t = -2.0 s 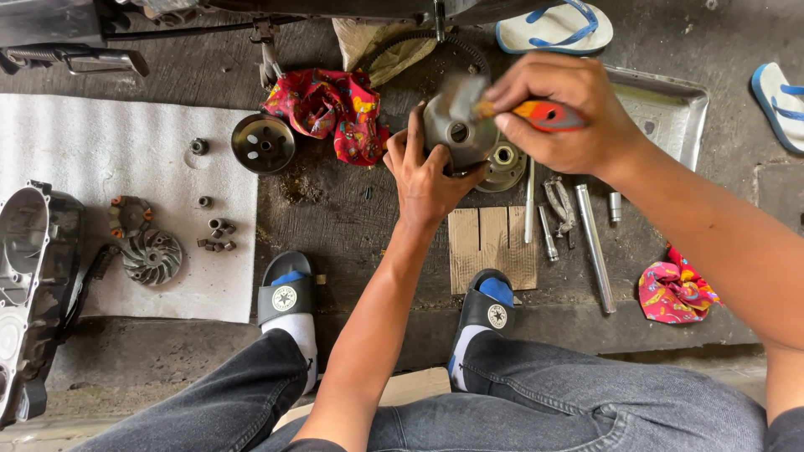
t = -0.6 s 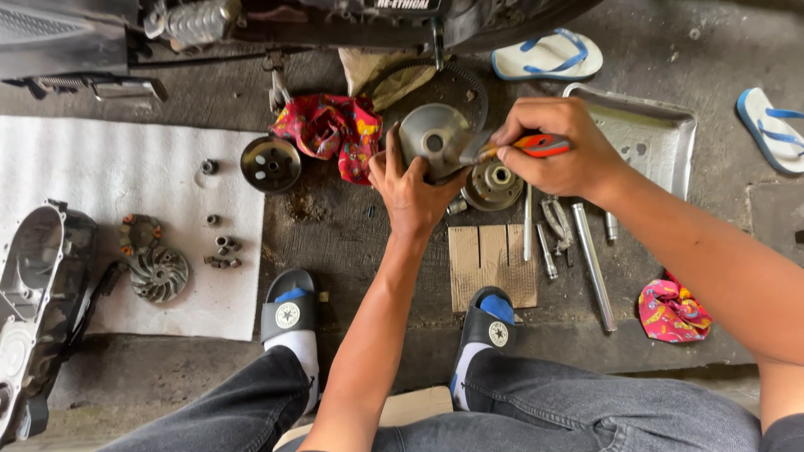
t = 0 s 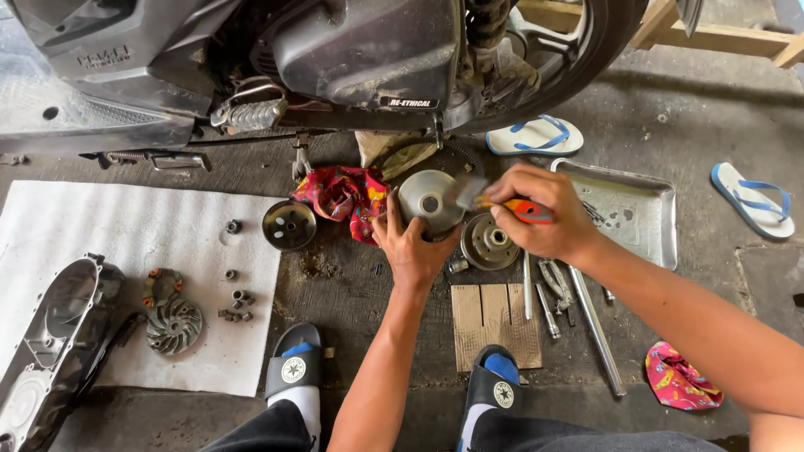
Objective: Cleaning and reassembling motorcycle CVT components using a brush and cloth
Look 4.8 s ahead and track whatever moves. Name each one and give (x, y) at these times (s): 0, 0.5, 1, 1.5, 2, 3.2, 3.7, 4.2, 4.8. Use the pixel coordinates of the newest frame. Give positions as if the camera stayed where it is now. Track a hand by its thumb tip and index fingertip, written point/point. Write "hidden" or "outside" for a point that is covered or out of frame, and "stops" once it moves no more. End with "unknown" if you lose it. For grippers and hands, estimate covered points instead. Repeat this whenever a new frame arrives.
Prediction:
round metal variator pulley: (430, 203) (435, 208) (439, 209) (437, 208) (441, 210) (448, 196) (492, 166) (440, 214) (410, 202)
paintbrush with red and yellow handle: (500, 203) (485, 211) (486, 198) (491, 209) (524, 164) (529, 191) (553, 203) (495, 246) (488, 213)
left hand: (458, 223)/(427, 232) (461, 226)/(428, 235) (465, 231)/(432, 240) (468, 228)/(432, 236) (403, 199)/(441, 198) (420, 202)/(408, 189) (479, 213)/(463, 156) (407, 222)/(406, 211) (383, 203)/(384, 186)
right hand: (493, 206)/(497, 207) (476, 219)/(480, 219) (482, 204)/(484, 205) (483, 217)/(486, 215) (508, 175)/(524, 158) (494, 202)/(493, 171) (502, 215)/(520, 167) (461, 255)/(459, 213) (483, 230)/(476, 222)

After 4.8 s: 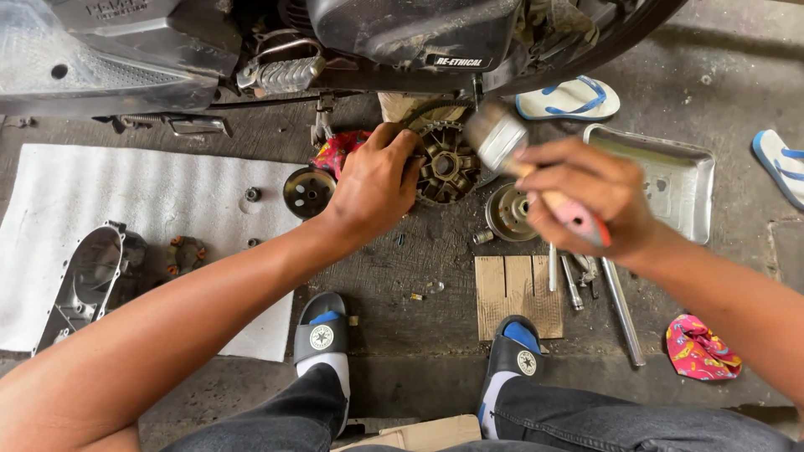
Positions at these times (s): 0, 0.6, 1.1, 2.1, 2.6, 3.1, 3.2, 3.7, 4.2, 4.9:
round metal variator pulley: (442, 163) (442, 159) (440, 172) (440, 170) (434, 160) (437, 157) (436, 155) (435, 149) (434, 141) (439, 139)
paintbrush with red and yellow handle: (536, 180) (497, 179) (509, 161) (491, 163) (537, 132) (499, 159) (502, 152) stops
left hand: (413, 164)/(414, 144) (422, 156)/(418, 144) (416, 167)/(416, 158) (418, 160)/(415, 156) (405, 155)/(409, 139) (417, 152)/(418, 139) (413, 150)/(414, 137) (414, 151)/(414, 141) (414, 144)/(411, 134) (406, 152)/(412, 131)
right hand: (528, 199)/(522, 189) (493, 193)/(486, 184) (504, 177)/(496, 170) (492, 180)/(482, 178) (516, 145)/(527, 131) (496, 166)/(495, 154) (496, 157)/(493, 148) (490, 162)/(491, 156) (490, 160)/(490, 153) (489, 158)/(494, 148)

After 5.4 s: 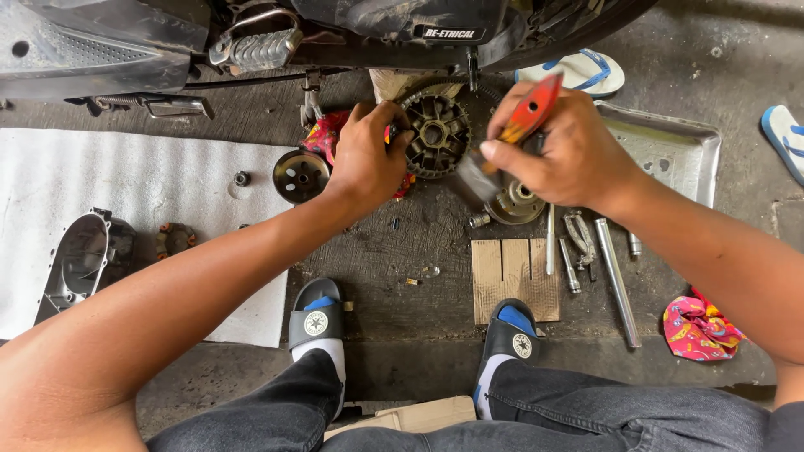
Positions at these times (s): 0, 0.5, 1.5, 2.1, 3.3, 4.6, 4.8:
round metal variator pulley: (432, 134) (437, 147) (450, 166) (446, 152) (438, 159) stops
paintbrush with red and yellow handle: (507, 139) (467, 188) (504, 169) (560, 138) (518, 183) (501, 181) (505, 185)
left hand: (408, 134)/(405, 129) (412, 143)/(410, 142) (431, 178)/(443, 153) (422, 157)/(436, 138) (409, 168)/(426, 143) stops
right hand: (487, 141)/(491, 139) (452, 187)/(461, 169) (481, 177)/(478, 154) (534, 161)/(557, 136) (499, 201)/(506, 188) (491, 196)/(494, 184) (491, 200)/(492, 189)

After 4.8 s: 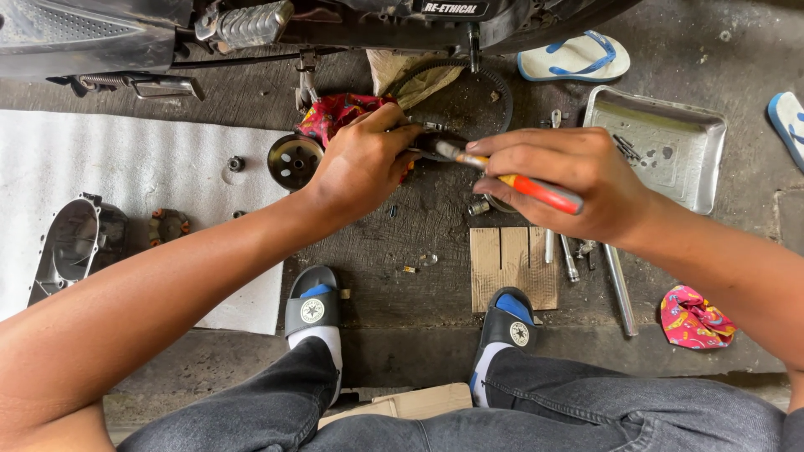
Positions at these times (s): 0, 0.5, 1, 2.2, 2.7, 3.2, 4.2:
round metal variator pulley: (430, 146) (419, 141) (415, 141) (416, 138) (423, 143) (429, 152) (439, 163)
paintbrush with red and yellow handle: (504, 173) (518, 165) (515, 165) (534, 141) (544, 118) (491, 162) (558, 137)
left hand: (404, 157)/(418, 131) (390, 157)/(403, 127) (392, 157)/(402, 125) (394, 157)/(398, 128) (389, 162)/(403, 134) (406, 164)/(406, 141) (412, 173)/(425, 151)
right hand: (489, 189)/(490, 177) (502, 184)/(510, 172) (497, 183)/(505, 174) (515, 168)/(533, 141) (523, 140)/(543, 122) (472, 162)/(470, 137) (533, 166)/(542, 144)

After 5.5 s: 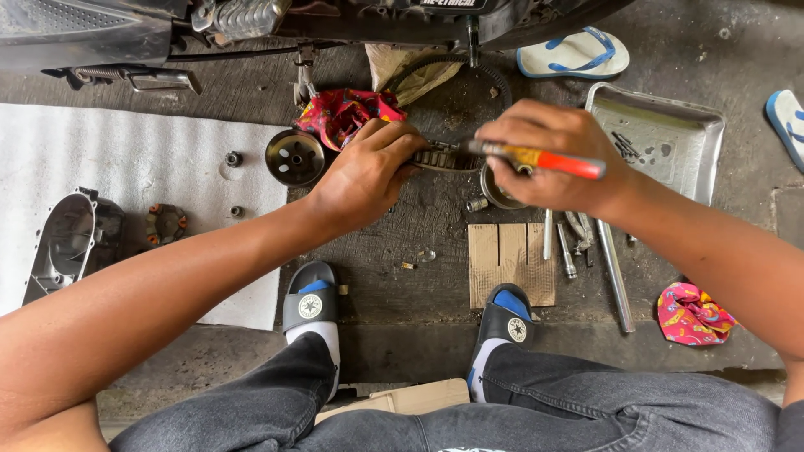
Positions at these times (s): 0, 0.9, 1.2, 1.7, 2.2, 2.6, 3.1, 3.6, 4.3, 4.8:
round metal variator pulley: (440, 158) (430, 155) (427, 154) (424, 144) (422, 146) (425, 145) (425, 143) (429, 146) (439, 153) (447, 166)
paintbrush with red and yellow handle: (525, 156) (517, 153) (519, 149) (519, 148) (529, 144) (544, 138) (534, 138) (543, 122) (532, 172) (506, 199)
left hand: (422, 167)/(426, 144) (414, 163)/(418, 142) (413, 163)/(418, 140) (409, 154)/(411, 130) (412, 156)/(414, 132) (411, 156)/(412, 134) (408, 156)/(408, 133) (410, 155)/(412, 134) (419, 167)/(419, 141) (430, 171)/(439, 155)
right hand: (492, 154)/(484, 139) (493, 162)/(477, 143) (496, 160)/(476, 141) (485, 153)/(466, 134) (483, 150)/(469, 131) (487, 146)/(473, 124) (504, 142)/(489, 123) (507, 141)/(497, 121) (488, 189)/(472, 172) (465, 199)/(458, 184)

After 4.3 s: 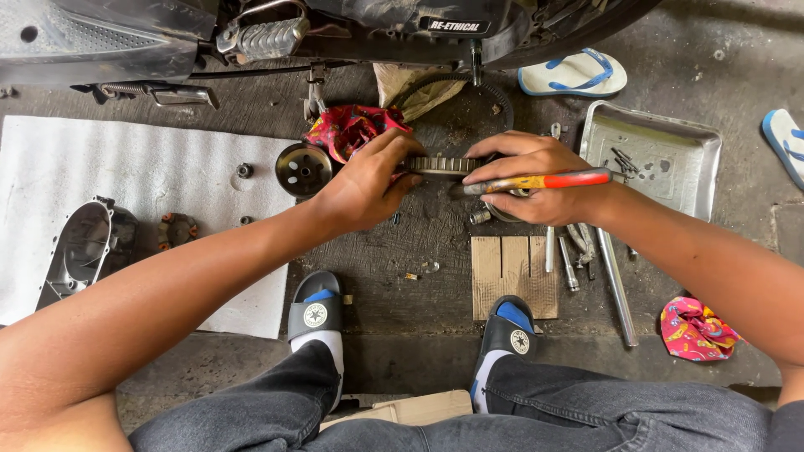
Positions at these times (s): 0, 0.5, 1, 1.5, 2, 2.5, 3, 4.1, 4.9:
paintbrush with red and yellow handle: (531, 183) (506, 208) (554, 161) (514, 165) (525, 156) (524, 195) (521, 180) (526, 155) (533, 155)
left hand: (422, 177)/(423, 153) (433, 181)/(442, 166) (418, 183)/(424, 165) (414, 187)/(420, 163) (411, 179)/(413, 156) (414, 181)/(418, 159) (423, 183)/(431, 168) (421, 181)/(424, 161) (414, 178)/(420, 156)
right hand: (489, 198)/(473, 183) (467, 208)/(460, 193) (489, 168)/(479, 147) (490, 174)/(477, 164) (487, 166)/(475, 152) (484, 201)/(467, 187) (481, 194)/(465, 180) (479, 161)/(468, 145) (485, 165)/(476, 154)

